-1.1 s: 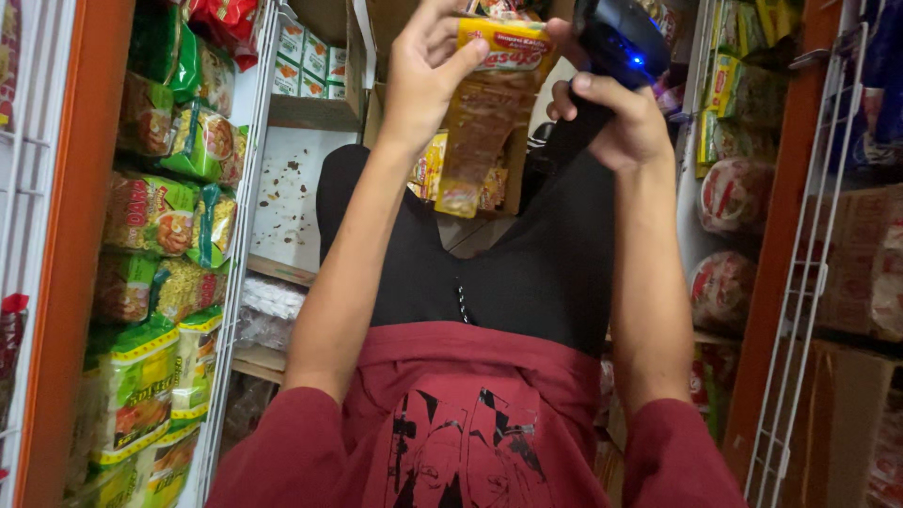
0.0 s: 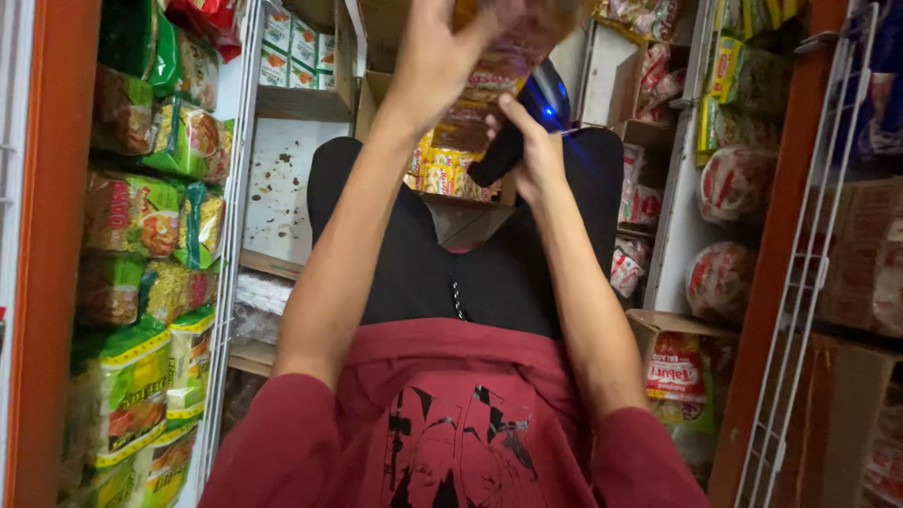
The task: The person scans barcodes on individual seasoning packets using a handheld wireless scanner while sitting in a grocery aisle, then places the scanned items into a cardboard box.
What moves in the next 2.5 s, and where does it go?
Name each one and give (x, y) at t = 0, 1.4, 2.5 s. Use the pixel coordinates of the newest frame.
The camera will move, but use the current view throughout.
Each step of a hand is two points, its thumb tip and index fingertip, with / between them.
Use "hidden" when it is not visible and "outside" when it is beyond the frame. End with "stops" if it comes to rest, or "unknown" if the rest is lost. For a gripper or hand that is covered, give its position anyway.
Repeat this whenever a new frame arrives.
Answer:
black handheld barcode scanner: (528, 116) (557, 64) (559, 114)
strip of yellow Masako seasoning packets: (505, 59) (482, 83) (487, 132)
left hand: (514, 8)/outside (465, 80)/(471, 70) (456, 135)/(474, 116)
right hand: (505, 106)/(507, 101) (502, 105)/(526, 60) (512, 138)/(530, 110)

